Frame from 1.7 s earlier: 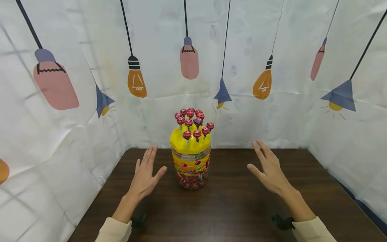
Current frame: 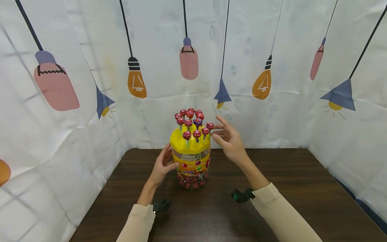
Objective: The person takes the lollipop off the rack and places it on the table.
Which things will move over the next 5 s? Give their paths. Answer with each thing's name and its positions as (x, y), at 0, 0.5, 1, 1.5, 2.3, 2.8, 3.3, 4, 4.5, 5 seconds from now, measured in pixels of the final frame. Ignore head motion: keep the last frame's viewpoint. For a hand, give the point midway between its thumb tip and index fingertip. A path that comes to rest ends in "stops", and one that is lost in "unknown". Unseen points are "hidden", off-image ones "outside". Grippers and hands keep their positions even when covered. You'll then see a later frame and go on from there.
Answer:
red lollipop with green stick: (210, 127) (210, 127) (210, 126) (218, 123) (228, 140) (229, 147) (231, 155) (232, 163) (231, 163) (229, 165)
right hand: (209, 125) (204, 124) (204, 125) (211, 122) (222, 140) (223, 147) (226, 155) (227, 164) (225, 165) (223, 167)

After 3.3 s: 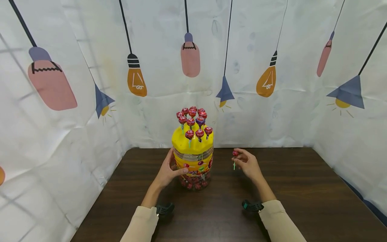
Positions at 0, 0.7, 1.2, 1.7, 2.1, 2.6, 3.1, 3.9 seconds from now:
red lollipop with green stick: (235, 155) (235, 163) (234, 163) (232, 165) stops
right hand: (229, 155) (230, 163) (228, 165) (226, 167) (228, 165) (227, 161) (212, 139) (200, 133)

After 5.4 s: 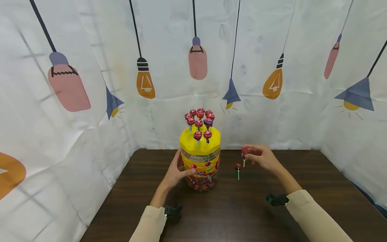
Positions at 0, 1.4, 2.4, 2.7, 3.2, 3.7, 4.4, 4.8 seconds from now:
red lollipop with yellow stick: (244, 153) (247, 166) (245, 166) (245, 167) (245, 167) (243, 170) stops
right hand: (239, 152) (243, 165) (239, 166) (239, 166) (241, 166) (238, 149) (216, 139) (205, 137)

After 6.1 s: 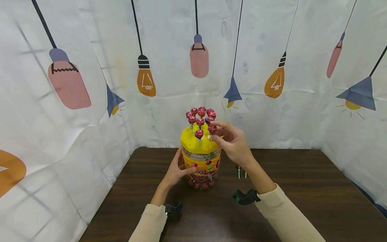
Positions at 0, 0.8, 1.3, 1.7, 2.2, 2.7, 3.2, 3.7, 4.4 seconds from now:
red lollipop with yellow stick: (212, 130) (227, 138) (235, 143) (240, 146) (246, 150) (251, 155) (253, 160) (252, 164) (251, 165)
right hand: (206, 131) (221, 139) (230, 143) (233, 146) (240, 151) (245, 155) (249, 161) (247, 164) (246, 165)

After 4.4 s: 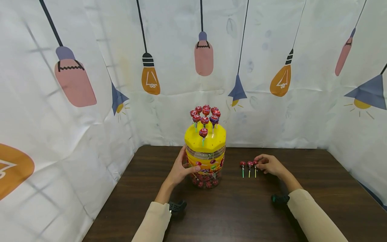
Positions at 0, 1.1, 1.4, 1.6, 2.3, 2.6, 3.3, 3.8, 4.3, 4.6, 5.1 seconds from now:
red lollipop with green stick: (203, 134) (203, 134) (203, 134) (203, 134) (202, 135) (202, 135) (207, 131) (223, 137) (235, 136) (240, 135) (250, 136)
right hand: (251, 164) (234, 136) (221, 134) (211, 134) (197, 133) (196, 133) (203, 130) (219, 136) (231, 135) (236, 134) (247, 134)

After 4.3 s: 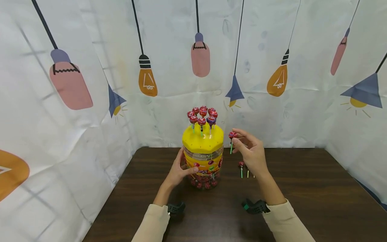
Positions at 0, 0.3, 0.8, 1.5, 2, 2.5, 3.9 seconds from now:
red lollipop with green stick: (233, 136) (237, 136) (248, 136) (262, 140) (263, 148) (261, 157) (260, 165)
right hand: (229, 136) (233, 135) (244, 134) (258, 139) (259, 147) (257, 155) (255, 165)

